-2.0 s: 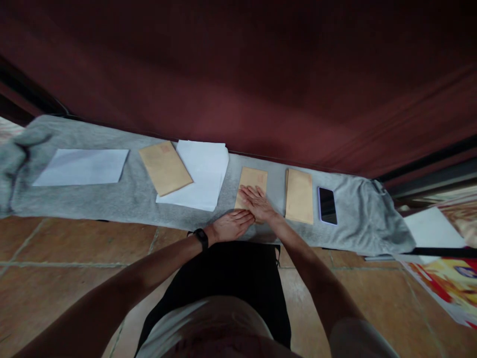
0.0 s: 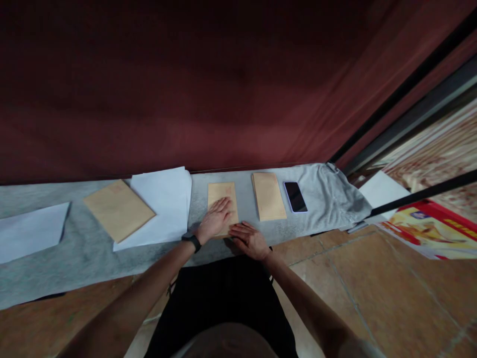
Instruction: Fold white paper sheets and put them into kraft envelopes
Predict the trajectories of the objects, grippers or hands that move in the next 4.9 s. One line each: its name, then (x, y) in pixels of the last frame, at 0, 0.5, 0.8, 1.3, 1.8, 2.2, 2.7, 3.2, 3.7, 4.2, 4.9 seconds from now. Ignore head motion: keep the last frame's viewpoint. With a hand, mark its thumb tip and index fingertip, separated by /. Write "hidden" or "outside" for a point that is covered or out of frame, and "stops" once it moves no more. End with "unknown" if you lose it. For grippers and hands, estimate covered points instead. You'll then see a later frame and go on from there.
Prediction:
left hand: (230, 214)/(232, 203) (236, 206)/(238, 193) (235, 215)/(237, 202) (231, 234)/(235, 220) (224, 239)/(229, 229) (220, 236)/(226, 230) (222, 243)/(227, 231) (221, 247)/(222, 230) (238, 206)/(235, 193) (236, 208)/(237, 196) (226, 245)/(227, 227)
right hand: (233, 241)/(228, 234) (234, 241)/(228, 236) (235, 241)/(229, 236) (237, 239)/(229, 236) (236, 236)/(231, 235) (236, 230)/(232, 229) (223, 252)/(223, 237) (234, 247)/(231, 234) stops

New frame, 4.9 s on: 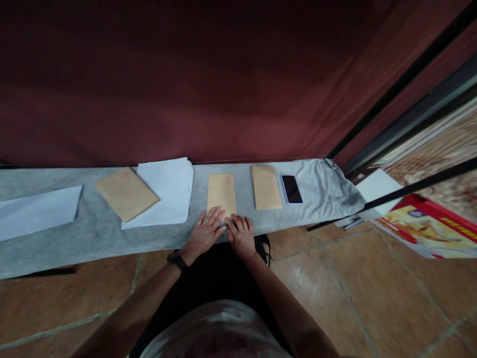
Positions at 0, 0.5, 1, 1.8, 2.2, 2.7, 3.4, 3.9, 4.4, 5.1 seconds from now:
kraft envelope: (221, 197) (221, 197) (222, 195) (234, 195) stops
left hand: (224, 229)/(226, 213) (213, 223)/(211, 211) (215, 217)/(214, 209) (226, 216)/(220, 201) (219, 217)/(221, 207) (219, 215)/(221, 208) (219, 216)/(220, 208) (219, 216)/(220, 208) (218, 214)/(222, 206) (243, 188)/(244, 179)
right hand: (228, 232)/(226, 220) (228, 231)/(227, 219) (227, 229)/(227, 218) (230, 217)/(229, 222) (233, 214)/(231, 205) (229, 189)/(236, 179) (229, 200)/(236, 188) (229, 213)/(234, 199) (232, 232)/(227, 220) (236, 228)/(231, 221)

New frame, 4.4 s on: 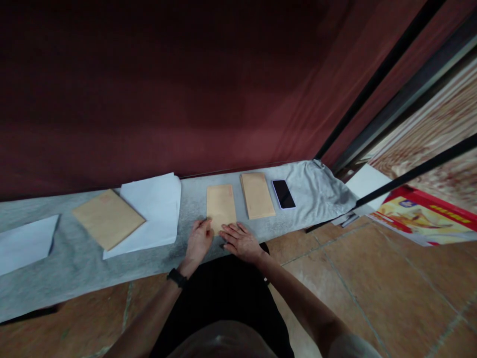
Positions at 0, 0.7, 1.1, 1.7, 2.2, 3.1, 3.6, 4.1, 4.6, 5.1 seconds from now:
left hand: (210, 229)/(213, 220) (234, 199)/(234, 189) (233, 203)/(235, 193) (234, 219)/(238, 207) (231, 236)/(238, 222) (226, 254)/(228, 236) (215, 254)/(216, 237) (232, 245)/(234, 230) (236, 209)/(233, 198) (234, 217)/(234, 204)
right hand: (225, 247)/(219, 235) (229, 242)/(223, 235) (230, 242)/(223, 235) (232, 240)/(226, 237) (237, 231)/(232, 236) (233, 246)/(228, 233) (236, 245)/(232, 233) stops

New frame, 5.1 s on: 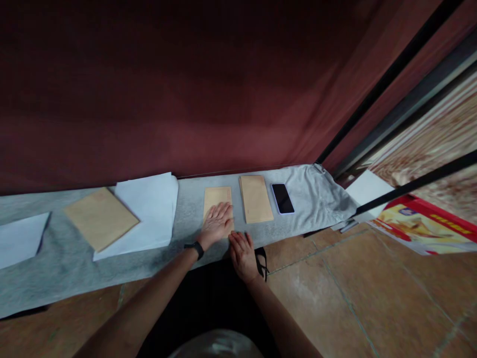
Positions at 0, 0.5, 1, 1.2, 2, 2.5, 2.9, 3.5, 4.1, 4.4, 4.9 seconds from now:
left hand: (230, 220)/(232, 207) (221, 253)/(226, 236) (222, 256)/(225, 237) (222, 256)/(226, 236) (221, 256)/(225, 237) (217, 251)/(217, 236) (230, 223)/(231, 210) (228, 228)/(230, 215) (222, 255)/(225, 234) (218, 251)/(224, 232) (217, 254)/(216, 232)
right hand: (233, 249)/(228, 237) (227, 241)/(223, 232) (220, 218)/(224, 205) (220, 211)/(225, 198) (224, 252)/(225, 235) (226, 253)/(226, 237) (226, 251)/(224, 238) (227, 252)/(225, 238) (218, 237)/(217, 226) (210, 240)/(216, 224) (217, 243)/(224, 225)

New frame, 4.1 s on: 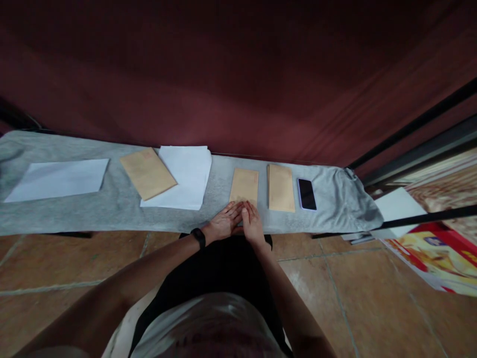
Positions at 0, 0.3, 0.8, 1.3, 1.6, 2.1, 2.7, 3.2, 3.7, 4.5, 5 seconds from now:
left hand: (243, 229)/(248, 212) (240, 225)/(247, 210) (239, 227)/(241, 209) (235, 229)/(239, 214) (235, 230)/(240, 214) (235, 230)/(240, 214) (235, 230)/(238, 213) (253, 205)/(253, 193) (259, 191)/(256, 178) (245, 187)/(240, 175) (234, 198)/(231, 185)
right hand: (245, 213)/(243, 204) (236, 214)/(242, 201) (241, 218)/(249, 204) (239, 203)/(245, 193) (241, 191)/(248, 182) (242, 184)/(251, 178) (242, 211)/(252, 199) (245, 221)/(249, 208) stops

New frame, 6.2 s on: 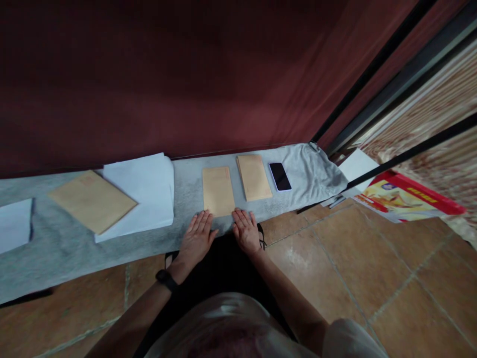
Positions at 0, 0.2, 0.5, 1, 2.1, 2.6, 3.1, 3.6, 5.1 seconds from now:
left hand: (217, 231)/(213, 215) (228, 222)/(227, 207) (234, 202)/(231, 189) (233, 195)/(231, 183) (224, 234)/(226, 217) (222, 234)/(222, 215) (217, 236)/(217, 218) (217, 235)/(218, 216) (210, 232)/(212, 216)
right hand: (234, 226)/(231, 213) (234, 226)/(231, 213) (235, 226)/(231, 213) (235, 226)/(231, 213) (221, 216)/(219, 206) (220, 210)/(224, 197) (209, 202)/(214, 189) (216, 191)/(223, 179) (216, 227)/(215, 213)

